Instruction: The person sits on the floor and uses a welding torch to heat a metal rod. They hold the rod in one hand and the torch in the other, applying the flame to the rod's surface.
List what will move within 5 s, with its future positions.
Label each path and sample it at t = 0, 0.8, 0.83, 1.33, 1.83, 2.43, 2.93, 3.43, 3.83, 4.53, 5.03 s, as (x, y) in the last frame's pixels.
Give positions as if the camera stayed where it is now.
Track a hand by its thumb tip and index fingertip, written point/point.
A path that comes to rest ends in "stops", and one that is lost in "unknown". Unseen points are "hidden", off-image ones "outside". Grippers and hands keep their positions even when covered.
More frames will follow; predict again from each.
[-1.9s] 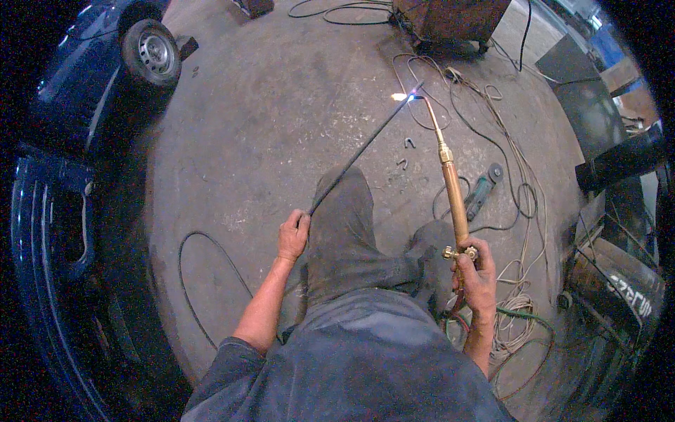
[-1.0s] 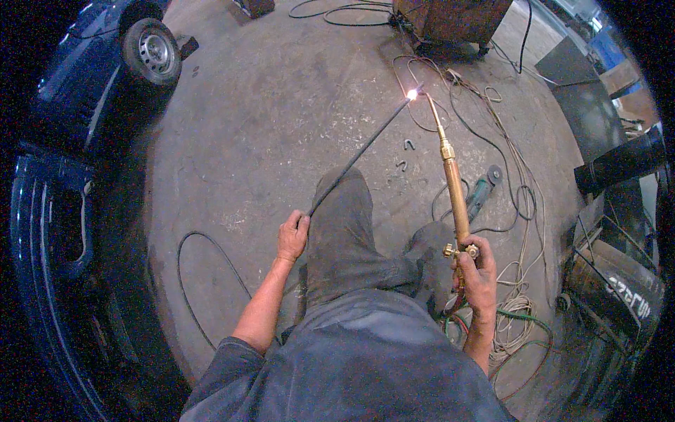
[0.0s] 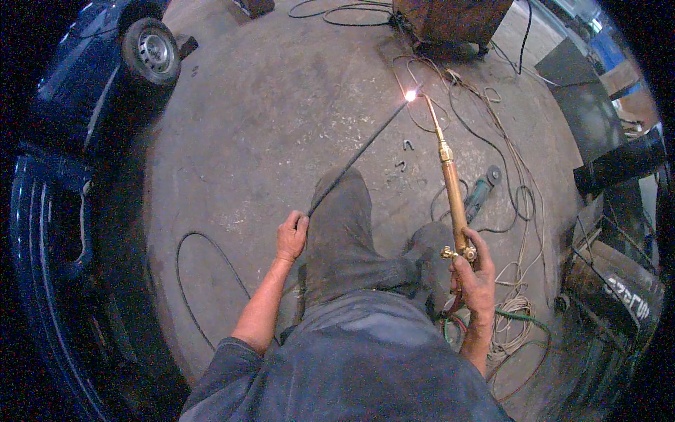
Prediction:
brass welding torch: (454, 189) (454, 192) (454, 192) (454, 187) (451, 189) (455, 187) (453, 188) (454, 187) (457, 185) (479, 191) (477, 190)
long dark metal rod: (334, 181) (333, 184) (332, 184) (332, 186) (334, 180) (333, 184) (334, 183) (331, 186) (333, 183) (262, 237) (320, 194)
green lighter: hidden hidden hidden hidden hidden hidden hidden hidden hidden (336, 233) (330, 210)
left hand: (306, 218)/(303, 217) (306, 219)/(301, 219) (306, 219)/(301, 220) (306, 218)/(302, 218) (307, 217)/(302, 218) (307, 219)/(302, 220) (307, 218)/(302, 219) (307, 218)/(304, 216) (304, 215)/(301, 212) (301, 213)/(293, 208) (333, 214)/(327, 204)
right hand: (456, 260)/(464, 233) (458, 261)/(466, 235) (458, 262)/(467, 235) (458, 257)/(466, 230) (457, 259)/(465, 231) (457, 258)/(467, 230) (457, 260)/(464, 232) (457, 257)/(466, 229) (461, 253)/(462, 240) (496, 259)/(501, 250) (490, 269)/(492, 252)

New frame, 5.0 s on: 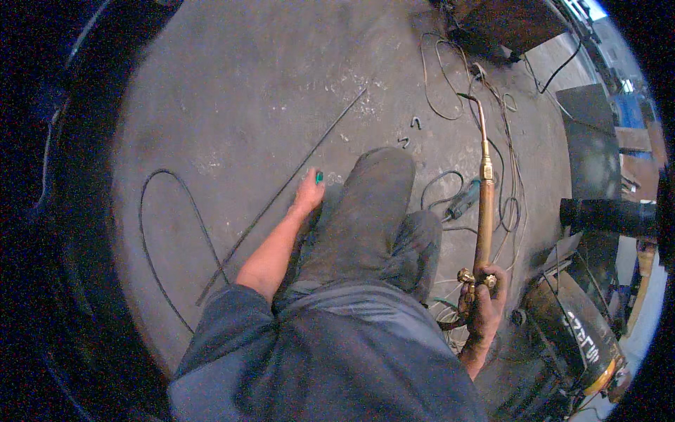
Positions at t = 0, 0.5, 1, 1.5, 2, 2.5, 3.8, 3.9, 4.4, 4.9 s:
brass welding torch: (486, 206) (477, 205) (479, 208) (483, 208) (506, 203) stops
long dark metal rod: (287, 184) (287, 184) (287, 184) (287, 184) (287, 184) (287, 184) (361, 129) (364, 126) (369, 127) (365, 134)
green lighter: (319, 177) (369, 93) (409, 82) (393, 133) (378, 177) hidden hidden hidden hidden hidden
left hand: (322, 182)/(317, 170) (371, 96)/(373, 82) (413, 89)/(414, 70) (433, 117)/(435, 118) (380, 181)/(388, 166) (324, 198)/(323, 196) (320, 146)/(318, 142) (320, 145)/(317, 143) (327, 144)/(320, 146) (324, 149)/(316, 150)
right hand: (479, 285)/(485, 269) (466, 285)/(474, 269) (463, 290)/(473, 273) (466, 293)/(474, 274) (496, 271)/(489, 260) (497, 269)/(493, 258) (488, 262)/(489, 255) stops

